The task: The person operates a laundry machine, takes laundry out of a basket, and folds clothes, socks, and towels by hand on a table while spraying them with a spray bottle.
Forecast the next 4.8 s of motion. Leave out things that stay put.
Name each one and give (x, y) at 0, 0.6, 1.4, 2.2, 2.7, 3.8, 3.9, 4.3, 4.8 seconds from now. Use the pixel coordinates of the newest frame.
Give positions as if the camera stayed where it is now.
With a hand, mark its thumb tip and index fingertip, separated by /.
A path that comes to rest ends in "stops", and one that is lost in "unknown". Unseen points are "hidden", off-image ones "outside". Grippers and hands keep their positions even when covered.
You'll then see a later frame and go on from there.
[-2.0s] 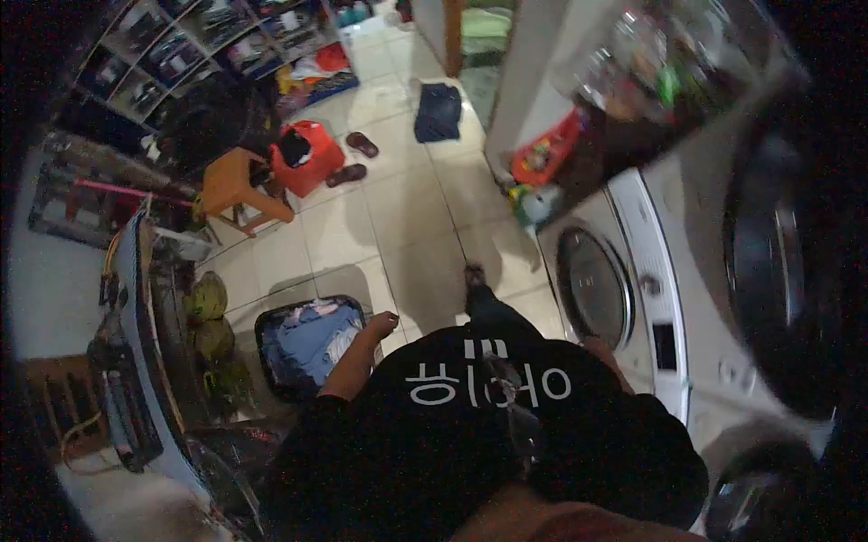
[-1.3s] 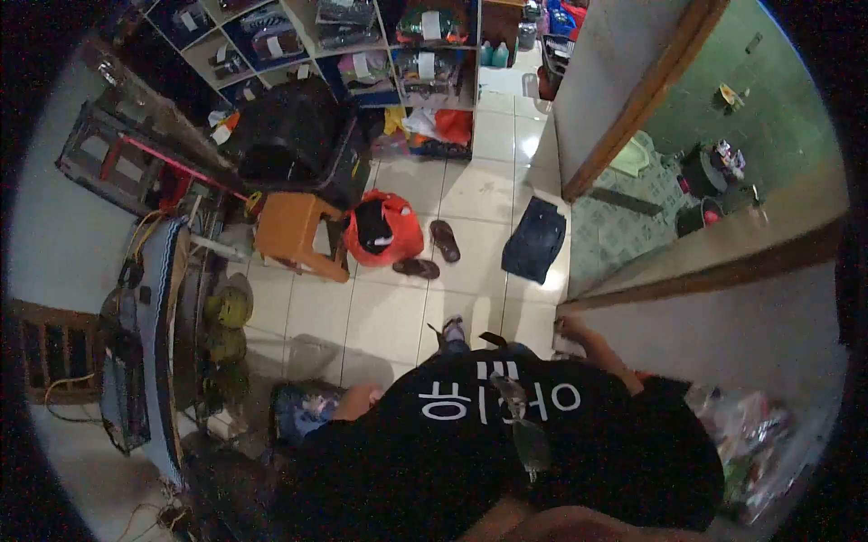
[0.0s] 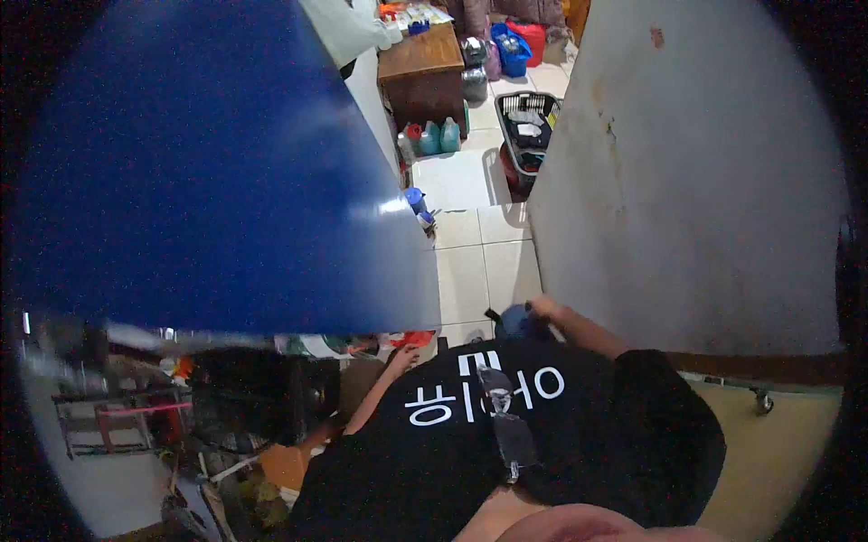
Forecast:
left hand: (415, 362)/(416, 357) (439, 241)/(438, 241) (447, 102)/(446, 105) (423, 68)/(419, 70) (472, 29)/(473, 32) (511, 36)/(510, 37) (520, 38)/(519, 39) (541, 44)/(541, 47) (552, 54)/(553, 59)
right hand: (529, 317)/(527, 311) (523, 155)/(522, 155) (527, 134)/(531, 136) (548, 100)/(549, 102) (545, 89)/(547, 91) (544, 46)/(547, 49) (538, 52)/(542, 55) (502, 61)/(501, 65) (465, 57)/(464, 60)

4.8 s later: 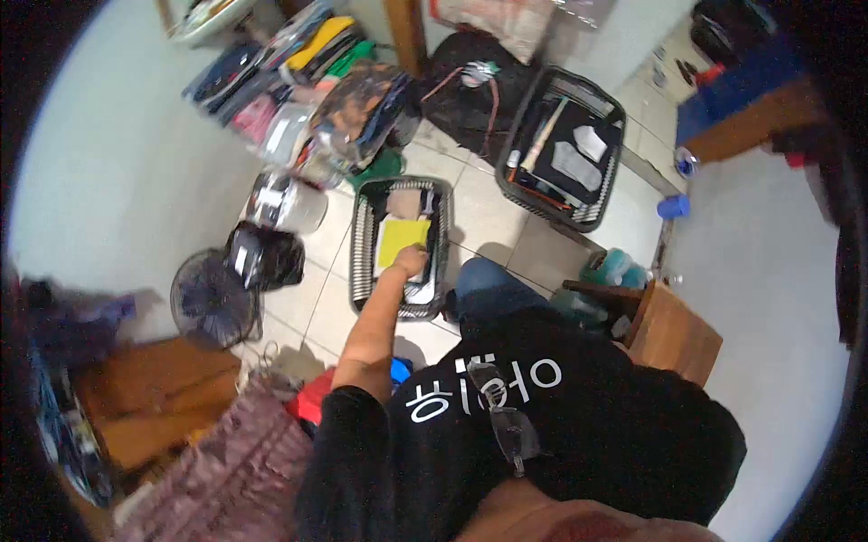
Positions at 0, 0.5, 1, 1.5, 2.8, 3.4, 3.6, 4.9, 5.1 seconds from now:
white folded socks: (590, 142) (590, 142) (589, 139) (584, 143) (592, 395) (568, 525) stops
grey folded socks: (576, 165) (576, 165) (576, 165) (565, 179) (614, 321) (583, 496) stops
blue tape dispenser: (626, 463) (626, 463) (626, 463) (626, 463) (626, 463) (626, 463) (627, 464) (640, 476) (640, 476)
left hand: (427, 255)/(424, 250) (404, 298)/(401, 302) (485, 232)/(478, 232) (555, 167)/(542, 158) (636, 320)/(633, 323) (588, 463)/(585, 455) (580, 406)/(572, 402) (541, 176)/(538, 176) (543, 157)/(530, 154)
right hand: (599, 345)/(600, 342) (568, 253)/(568, 248) (598, 151)/(603, 140) (594, 144)/(603, 139) (602, 412)/(606, 410) (576, 513)/(576, 523) (605, 475)/(611, 483) (607, 258)/(612, 253) (587, 200)/(586, 203)

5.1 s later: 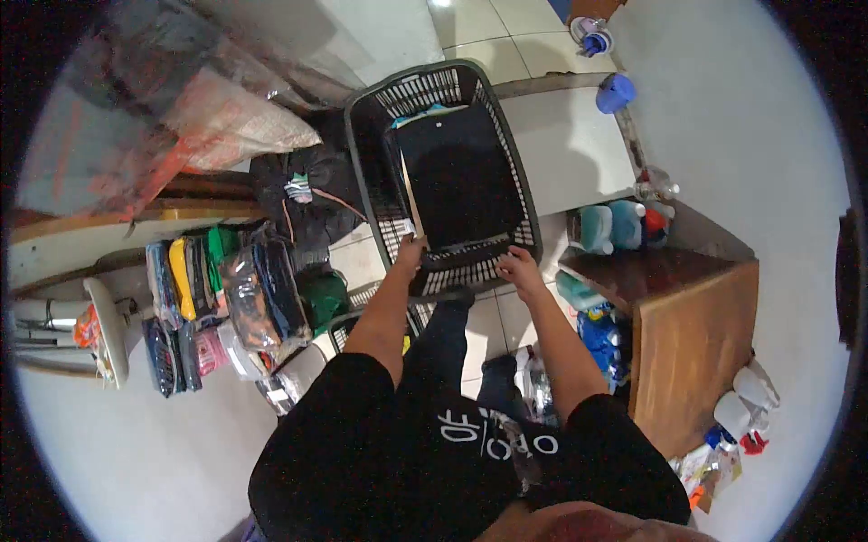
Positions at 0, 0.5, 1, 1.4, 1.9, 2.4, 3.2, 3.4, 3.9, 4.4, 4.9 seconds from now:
black folded T-shirt: (458, 176) (458, 176) (458, 176) (458, 191) (456, 188) (457, 184) (476, 177) (548, 209) (690, 410) (653, 452) (667, 468)
stack of folded clothes: (427, 187) (427, 187) (427, 187) (447, 201) (445, 200) (446, 197) (445, 189) (497, 205) (677, 395) (650, 428) (662, 435)
left hand: (424, 235)/(414, 234) (413, 214)/(423, 222) (387, 122)/(387, 124) (425, 124)/(417, 128) (427, 122)/(418, 125) (429, 125)/(421, 127) (421, 90)/(415, 88) (481, 85)/(469, 78) (762, 373)/(760, 351) (732, 413)/(731, 399) (764, 397)/(759, 392)
right hand: (504, 256)/(508, 248) (512, 222)/(497, 222) unknown

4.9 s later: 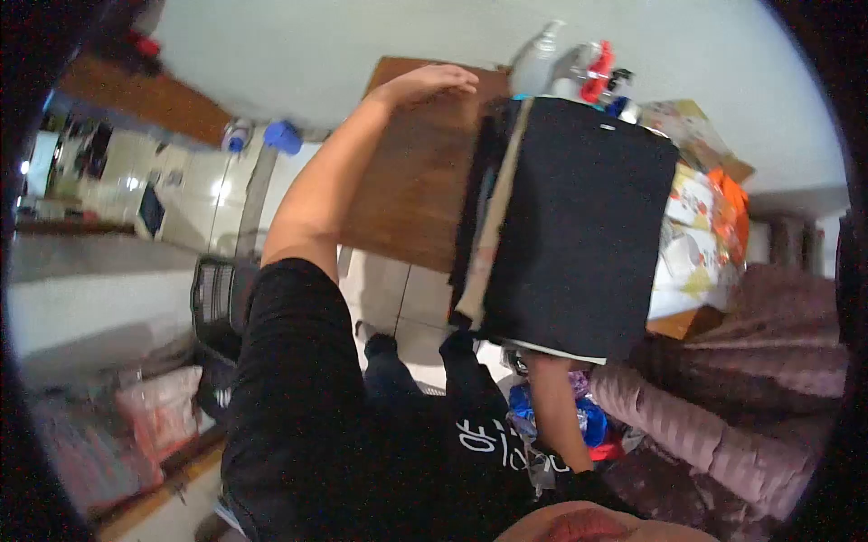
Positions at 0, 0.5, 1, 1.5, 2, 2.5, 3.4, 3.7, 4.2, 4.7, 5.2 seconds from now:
black folded T-shirt: (576, 247) (586, 241) (586, 241) (586, 241) (586, 241) (586, 241) (586, 241) (587, 247) (598, 246) (618, 231) (450, 137)
small white paper slip: (286, 306) (286, 306) (285, 300) (293, 321) (483, 382) (703, 261) (718, 318) (718, 318) hidden hidden hidden
left hand: (463, 77)/(475, 83) (287, 349)/(289, 345) (293, 308)/(291, 302) (293, 328)/(292, 319) (415, 377)/(425, 361) (345, 389)/(340, 380) (495, 324)/(482, 296) (503, 328)/(489, 301) (505, 319)/(516, 298) (549, 293)/(550, 277) (234, 136)/(245, 134)

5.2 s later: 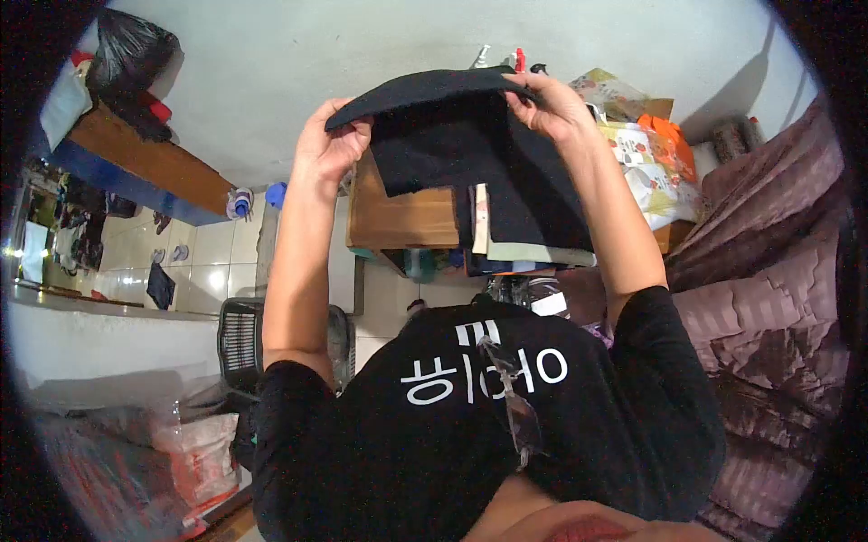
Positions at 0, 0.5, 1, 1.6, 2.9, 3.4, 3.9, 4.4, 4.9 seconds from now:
white folded socks: (636, 185) (636, 185) (636, 185) (636, 185) (636, 185) (636, 185) (639, 181) (624, 171) (661, 168)
grey folded socks: (613, 176) (613, 176) (613, 176) (613, 176) (613, 176) (613, 176) (613, 176) (613, 176) (655, 150)
black folded T-shirt: (441, 115) (405, 163) (407, 179) stops
black folded tank top: (536, 203) (536, 203) (536, 203) (549, 173) (642, 278) (641, 245) (634, 209) (631, 209) (646, 200)
left hand: (343, 102)/(349, 102) (358, 200)/(362, 185) (386, 204)/(383, 182) (497, 120)/(481, 107) (613, 274)/(625, 243) (650, 244)/(651, 208) (657, 215)/(647, 180) (657, 210)/(649, 180) (675, 189)/(668, 167)
right hand: (512, 74)/(507, 77) (445, 198)/(457, 178) (545, 237)/(550, 230) (608, 227)/(609, 228) (689, 276)/(699, 263) (671, 238)/(672, 228) (638, 179)/(656, 180) (620, 170)/(615, 174) (648, 164)/(655, 156)

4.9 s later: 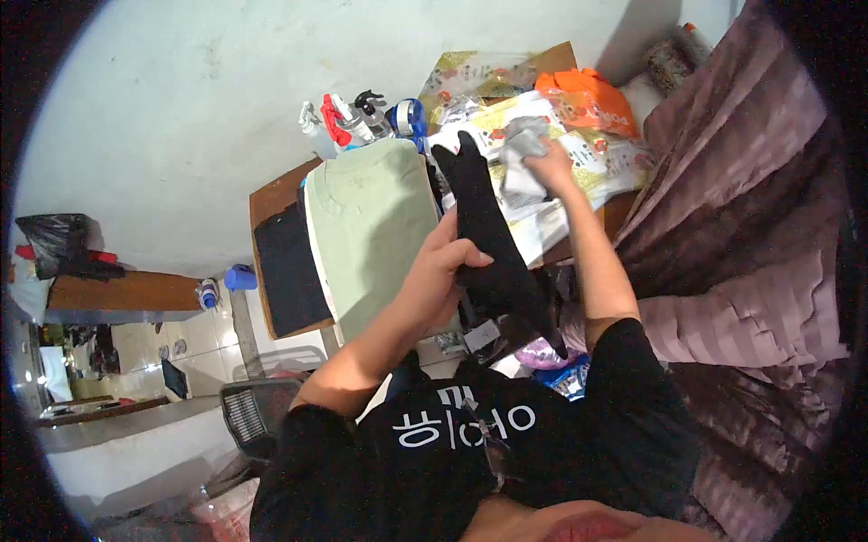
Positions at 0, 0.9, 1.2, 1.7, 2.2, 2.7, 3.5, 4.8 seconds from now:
white folded socks: (522, 176) (497, 187) (486, 192) hidden hidden hidden hidden (506, 181)
grey folded socks: (525, 141) (503, 196) (497, 213) stops
black folded tank top: (495, 244) (528, 201) (542, 105) (508, 160) (508, 160) (508, 160) (508, 160) (536, 146)
small white paper slip: hidden hidden (628, 236) (400, 326) (281, 422) hidden hidden hidden
left hand: (477, 262)/(489, 205) (509, 171)/(524, 129) (497, 117)/(505, 77) (394, 320)/(392, 301) (279, 428)/(279, 426) (239, 370)/(236, 381) (245, 251)/(244, 237) (498, 146)/(483, 130)
right hand: (526, 160)/(540, 140) (572, 156)/(579, 146) (621, 230)/(629, 224) (408, 338)/(406, 326) (316, 291)/(318, 286) (323, 149)/(328, 135) (580, 195)/(582, 196) (495, 199)/(507, 194)

